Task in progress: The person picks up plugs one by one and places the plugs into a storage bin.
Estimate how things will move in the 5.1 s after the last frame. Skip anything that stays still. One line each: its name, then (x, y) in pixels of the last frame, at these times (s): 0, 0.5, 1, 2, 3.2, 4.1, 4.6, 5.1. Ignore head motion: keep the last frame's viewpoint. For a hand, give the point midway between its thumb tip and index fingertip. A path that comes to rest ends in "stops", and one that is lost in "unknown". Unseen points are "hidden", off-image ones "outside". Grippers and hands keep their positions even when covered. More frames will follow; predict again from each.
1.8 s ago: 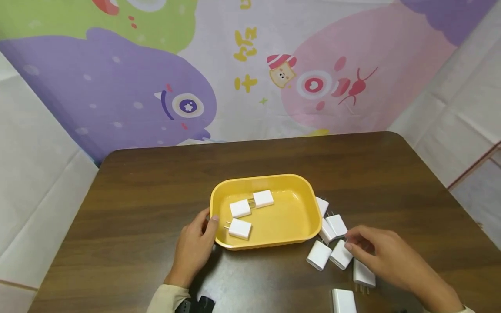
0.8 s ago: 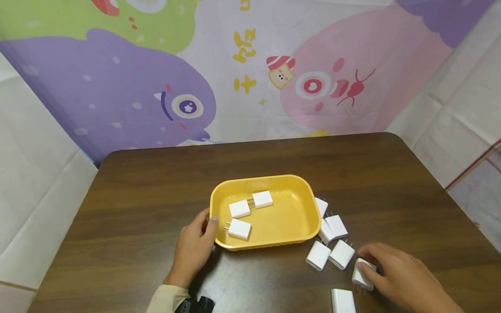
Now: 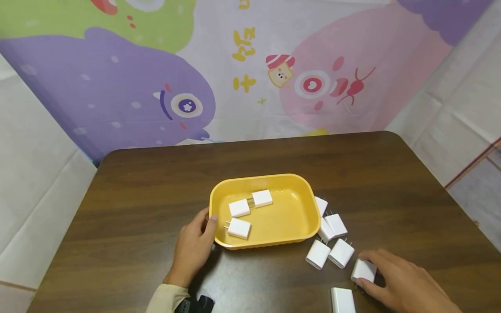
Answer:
white charger plug: (364, 271) (364, 269) (365, 268) (364, 248) (317, 212) (286, 206) (271, 209) (263, 213)
right hand: (348, 266) (347, 262) (348, 262) (352, 240) (309, 207) (276, 204) (262, 208) (256, 212)

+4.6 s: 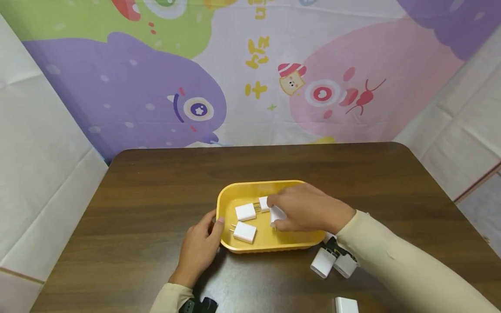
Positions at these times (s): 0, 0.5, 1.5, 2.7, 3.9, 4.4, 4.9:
white charger plug: (278, 215) (270, 218) (265, 225) stops
right hand: (268, 213) (263, 216) (264, 206) (298, 203) (326, 213) (335, 222) (329, 228)

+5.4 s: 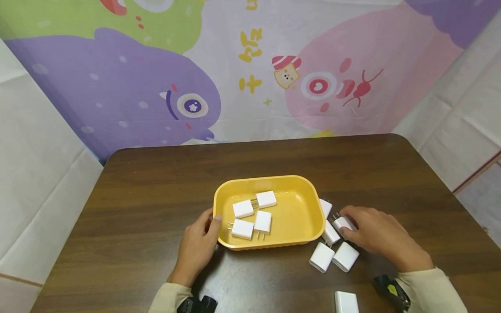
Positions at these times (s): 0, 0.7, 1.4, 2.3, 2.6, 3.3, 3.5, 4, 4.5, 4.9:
white charger plug: (344, 225) (346, 227) (350, 226) (356, 222) (356, 213) (333, 192) (325, 189) (307, 185) (292, 187) (286, 190)
right hand: (333, 221) (335, 223) (338, 222) (344, 216) (348, 207) (326, 189) (319, 187) (298, 184) (284, 187) (279, 190)

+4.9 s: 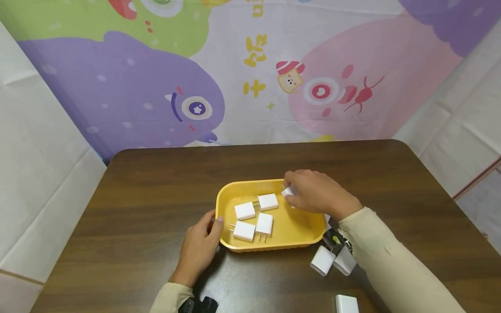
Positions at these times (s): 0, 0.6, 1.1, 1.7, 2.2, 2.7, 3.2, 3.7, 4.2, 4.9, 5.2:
white charger plug: (288, 193) (286, 197) (284, 197) (288, 205) stops
right hand: (280, 193) (282, 195) (279, 194) (278, 188) (285, 186) (304, 189) (324, 199) (330, 216) (337, 229) (334, 253) (333, 255)

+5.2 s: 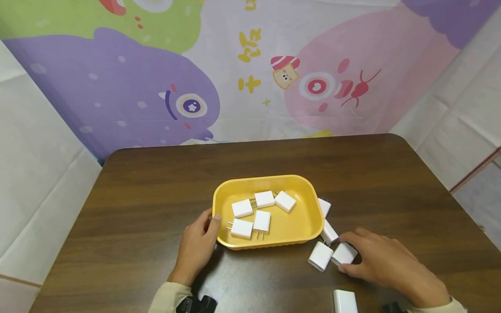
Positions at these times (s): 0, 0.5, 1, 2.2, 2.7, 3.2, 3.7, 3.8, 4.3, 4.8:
white charger plug: (344, 254) (353, 249) (358, 245) (357, 238) (345, 221) (324, 208) (309, 204) (308, 204) (298, 192) (284, 200)
right hand: (331, 250) (340, 245) (344, 241) (346, 234) (336, 218) (318, 206) (302, 202) (300, 202) (290, 192) (277, 200)

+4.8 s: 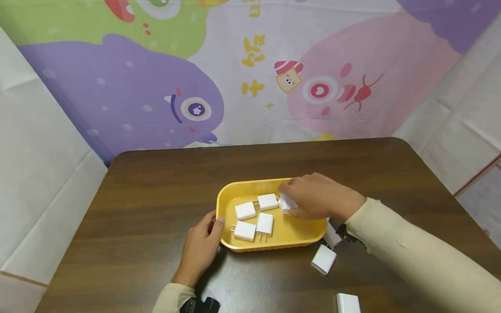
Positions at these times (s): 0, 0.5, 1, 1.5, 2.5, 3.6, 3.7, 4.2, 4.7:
white charger plug: (287, 203) (282, 217) (284, 223) stops
right hand: (280, 203) (277, 216) (274, 214) (274, 211) (301, 208) (333, 237) (334, 240) (332, 261) (330, 279)

